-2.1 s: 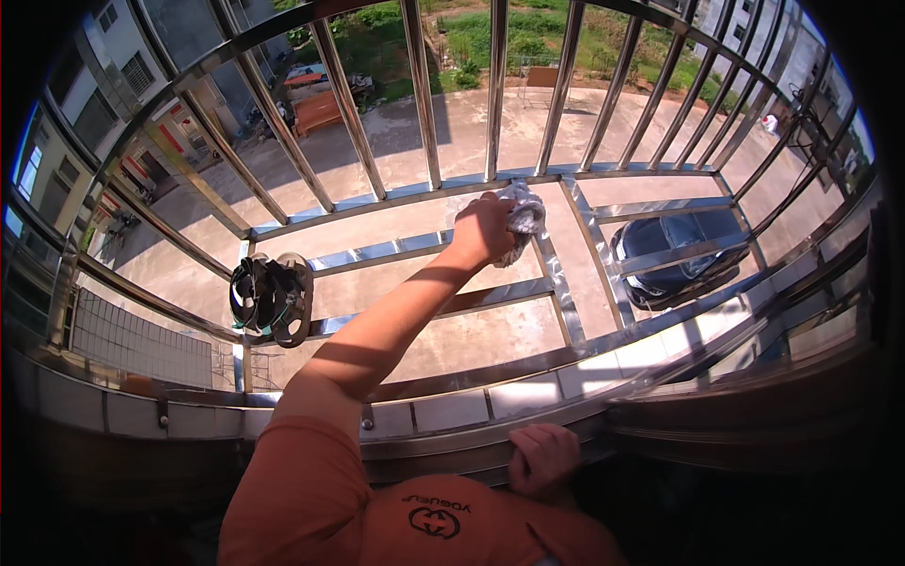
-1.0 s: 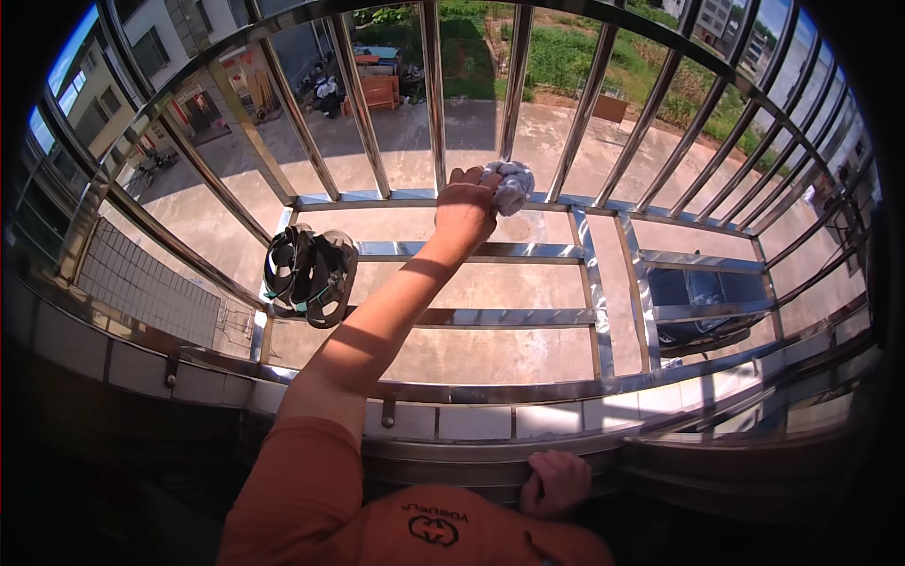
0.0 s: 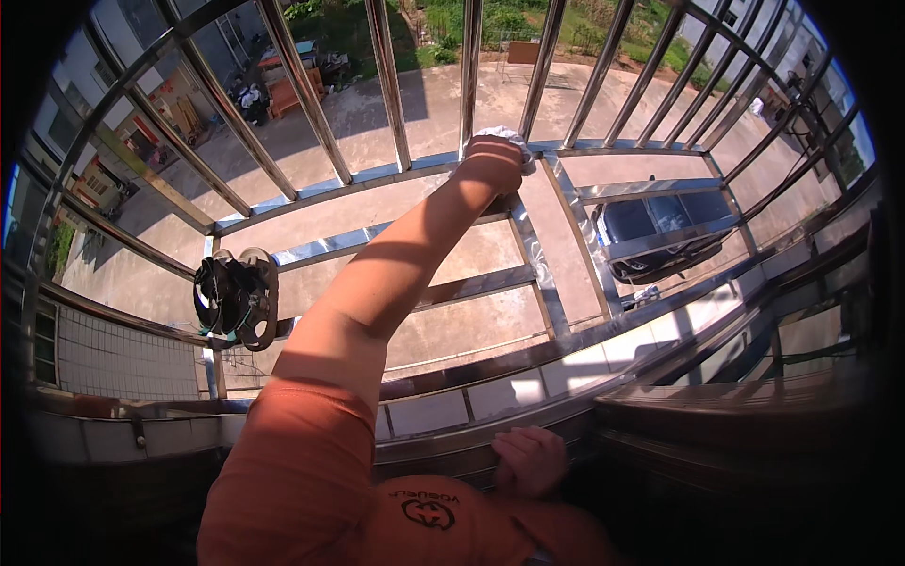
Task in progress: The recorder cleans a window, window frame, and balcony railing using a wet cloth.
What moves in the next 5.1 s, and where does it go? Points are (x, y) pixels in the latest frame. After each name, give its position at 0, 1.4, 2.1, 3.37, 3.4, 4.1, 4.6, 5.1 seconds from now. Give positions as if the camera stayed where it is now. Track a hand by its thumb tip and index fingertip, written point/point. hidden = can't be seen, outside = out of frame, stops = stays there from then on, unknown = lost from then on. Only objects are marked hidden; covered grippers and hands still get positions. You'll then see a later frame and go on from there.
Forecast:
light gray cleaning cloth: (503, 146) (437, 217) (419, 166) (558, 384) (551, 386) (663, 316) (565, 382) (662, 341)
left hand: (507, 171)/(507, 170) (436, 209)/(442, 206) (408, 147)/(424, 141) (545, 408)/(560, 376) (540, 411)/(555, 378) (643, 335)/(643, 320) (529, 394)/(538, 382) (632, 355)/(637, 345)

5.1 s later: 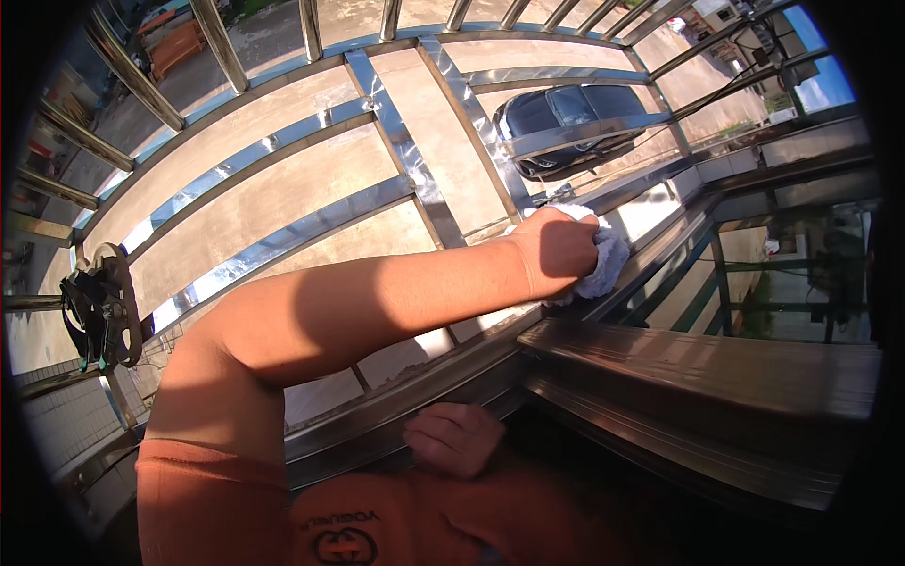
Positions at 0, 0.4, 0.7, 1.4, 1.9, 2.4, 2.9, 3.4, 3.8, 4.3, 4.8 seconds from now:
light gray cleaning cloth: (600, 255) (659, 189) (490, 59) (433, 41) (505, 154) (516, 61) (571, 100) (551, 162) (572, 139) (620, 141) (670, 201)
left hand: (564, 273)/(569, 260) (648, 206)/(651, 201) (480, 60)/(468, 42) (456, 49)/(439, 54) (523, 204)/(502, 202) (522, 87)/(510, 67) (540, 132)/(557, 120) (539, 199)/(541, 168) (596, 160)/(593, 147) (606, 158)/(595, 146) (664, 198)/(681, 184)

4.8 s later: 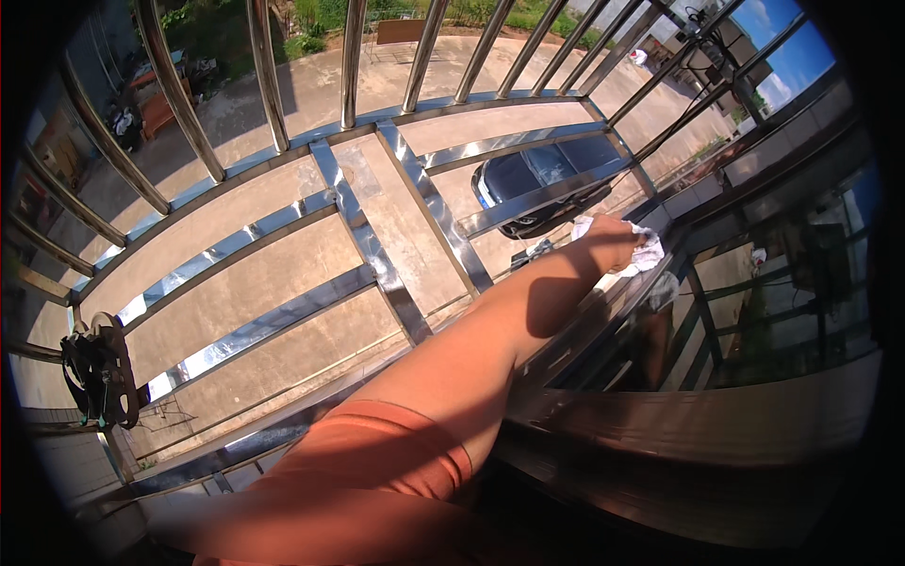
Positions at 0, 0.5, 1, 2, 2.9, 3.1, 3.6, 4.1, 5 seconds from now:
light gray cleaning cloth: (639, 248) (579, 300) (364, 273) (542, 140) (455, 119) outside (456, 31) (433, 121) (506, 125)
left hand: (632, 246)/(649, 228) (543, 305)/(556, 293) (326, 228)/(359, 228) (312, 321)/(280, 262) (307, 312)/(274, 270) (313, 317)/(282, 277) (313, 320)/(279, 280) (309, 320)/(274, 280) (310, 322)/(274, 287)
right hand: (406, 503)/(397, 486) (409, 488)/(399, 490) (391, 293)/(401, 241) (541, 131)/(554, 130) (463, 115)/(490, 116) outside (430, 26)/(495, 17) (418, 115)/(432, 106) (494, 104)/(501, 108)

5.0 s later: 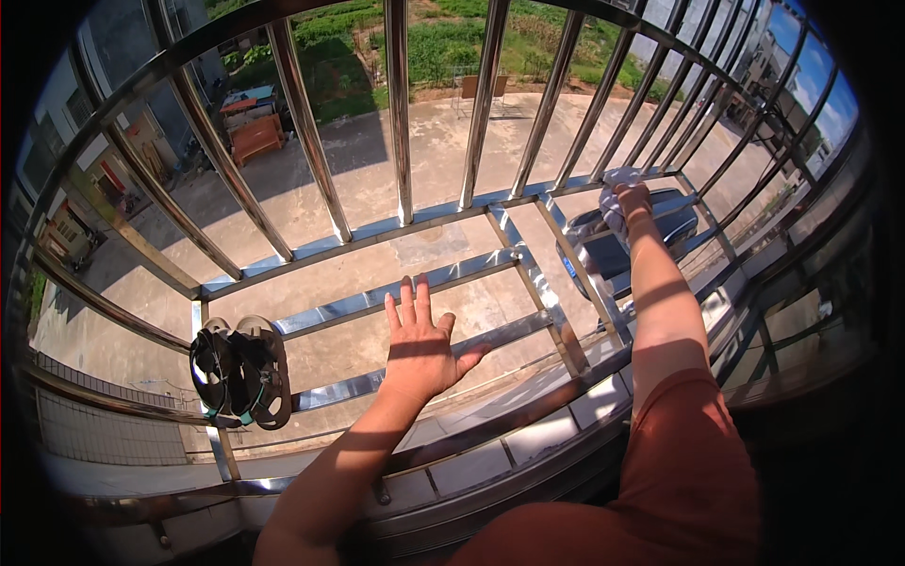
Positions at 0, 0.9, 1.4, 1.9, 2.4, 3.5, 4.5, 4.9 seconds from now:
light gray cleaning cloth: (617, 198) (656, 201) (563, 204) (622, 84) outside (656, 65) (629, 52) (687, 60)
right hand: (608, 179)/(612, 183) (633, 180)/(641, 179) (552, 186)/(551, 185) (595, 68)/(629, 76) outside (642, 17)/(640, 21) (625, 23)/(619, 6) (696, 39)/(704, 40)

